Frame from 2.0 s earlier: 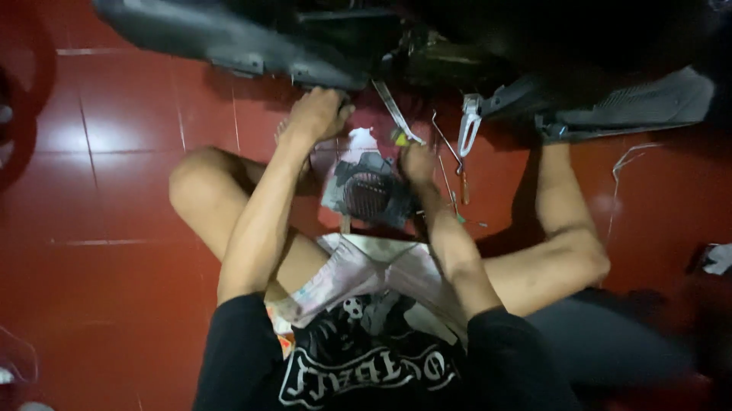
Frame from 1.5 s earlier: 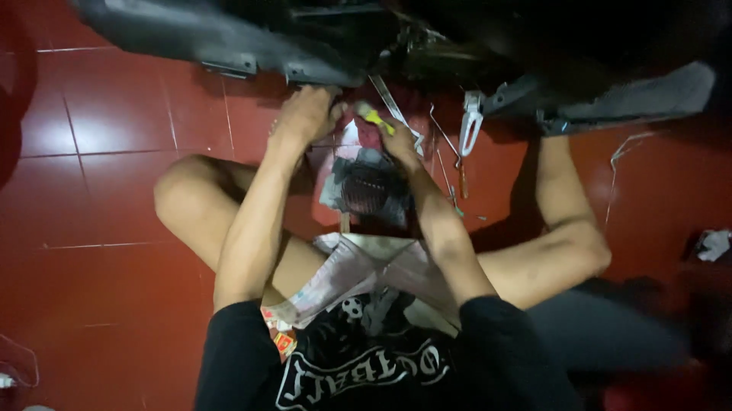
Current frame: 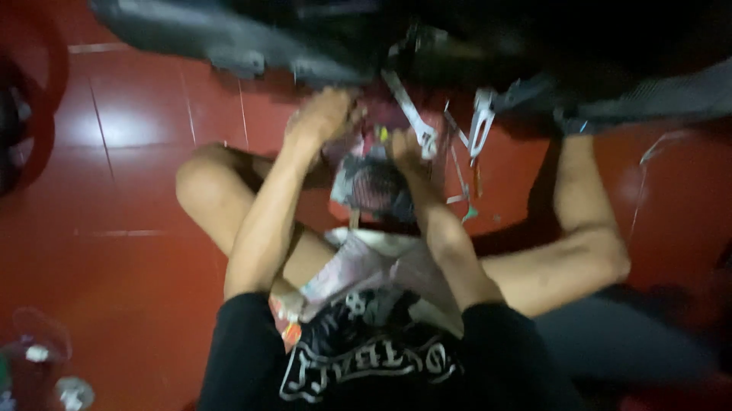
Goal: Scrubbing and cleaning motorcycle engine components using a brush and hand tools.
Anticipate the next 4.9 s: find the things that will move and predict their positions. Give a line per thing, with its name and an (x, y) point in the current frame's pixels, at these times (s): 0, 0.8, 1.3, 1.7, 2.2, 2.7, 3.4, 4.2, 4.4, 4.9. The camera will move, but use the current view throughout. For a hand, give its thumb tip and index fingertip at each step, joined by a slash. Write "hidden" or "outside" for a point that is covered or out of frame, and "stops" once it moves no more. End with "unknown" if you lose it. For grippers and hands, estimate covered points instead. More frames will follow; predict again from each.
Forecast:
yellow-handled paintbrush: (383, 135) (382, 110) (400, 130) (401, 131) (393, 121) (392, 128) (412, 132) (437, 122) (415, 105) (409, 109)
left hand: (359, 115)/(351, 116) (365, 114)/(357, 112) (391, 110)/(394, 99) (386, 114)/(383, 107) (389, 112)/(390, 97) (385, 116)/(386, 98) (368, 117)/(367, 102) stops
right hand: (385, 143)/(396, 141) (384, 115)/(389, 119) (403, 134)/(416, 131) (408, 131)/(414, 137) (397, 124)/(401, 130) (400, 128)/(403, 134) (419, 141)/(423, 142) (429, 134)/(440, 126) (416, 127)/(429, 124) (413, 128)/(419, 117)

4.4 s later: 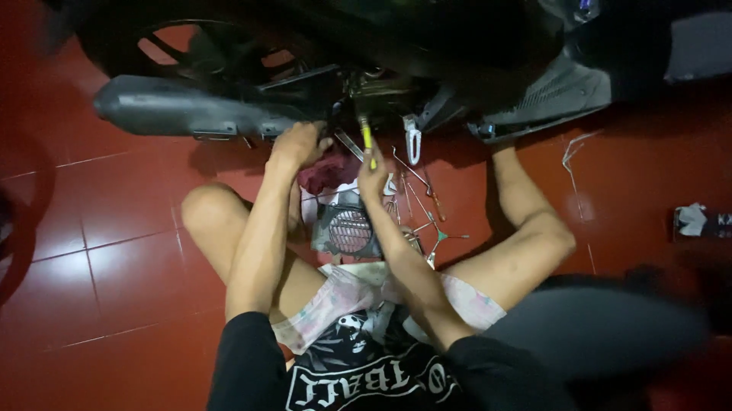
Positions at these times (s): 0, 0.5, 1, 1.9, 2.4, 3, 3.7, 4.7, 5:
yellow-handled paintbrush: (367, 137) (362, 139) (368, 144) (413, 145) (383, 155) (361, 163) (404, 148) (373, 143) (402, 135)
left hand: (324, 143)/(323, 132) (325, 143)/(322, 130) (327, 146)/(324, 134) (323, 145)/(320, 131) (335, 145)/(332, 122) (335, 143)/(335, 117) (335, 146)/(333, 134) (331, 136)/(339, 101) (332, 137)/(338, 103)
right hand: (372, 155)/(382, 151) (369, 155)/(371, 145) (380, 155)/(386, 147) (406, 163)/(420, 151) (387, 164)/(389, 155) (357, 165)/(361, 156) (391, 148)/(400, 142) (373, 142)/(376, 134) (402, 132)/(406, 122)

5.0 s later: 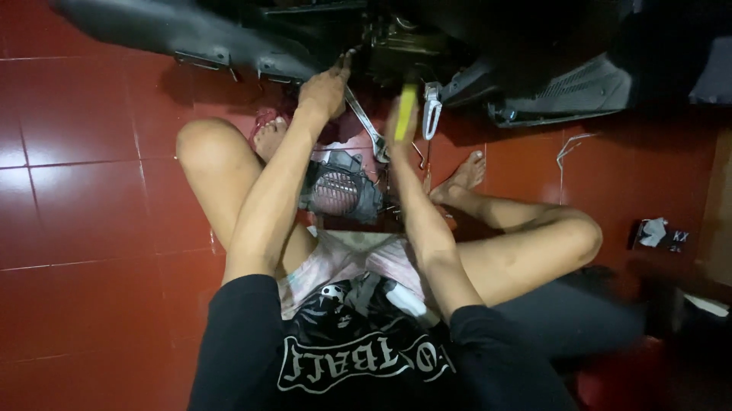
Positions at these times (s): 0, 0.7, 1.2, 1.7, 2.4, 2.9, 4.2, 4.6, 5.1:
yellow-handled paintbrush: (406, 106) (391, 115) (396, 107) (379, 108) (361, 95) (359, 79) (355, 80) (353, 79) (356, 85)
left hand: (335, 95)/(347, 58) (345, 96)/(349, 79) (377, 108)/(375, 106) (376, 105)/(371, 104) (359, 93)/(356, 85) (362, 85)/(359, 79) (351, 82)/(353, 82) (348, 86)/(353, 79) (350, 89)/(355, 78)
right hand: (407, 103)/(412, 94) (384, 115)/(388, 101) (401, 108)/(393, 100) (385, 123)/(390, 103) (376, 126)/(371, 112) (401, 178)/(402, 182) (386, 177)/(386, 176) (395, 190)/(392, 185) (377, 183)/(382, 181)

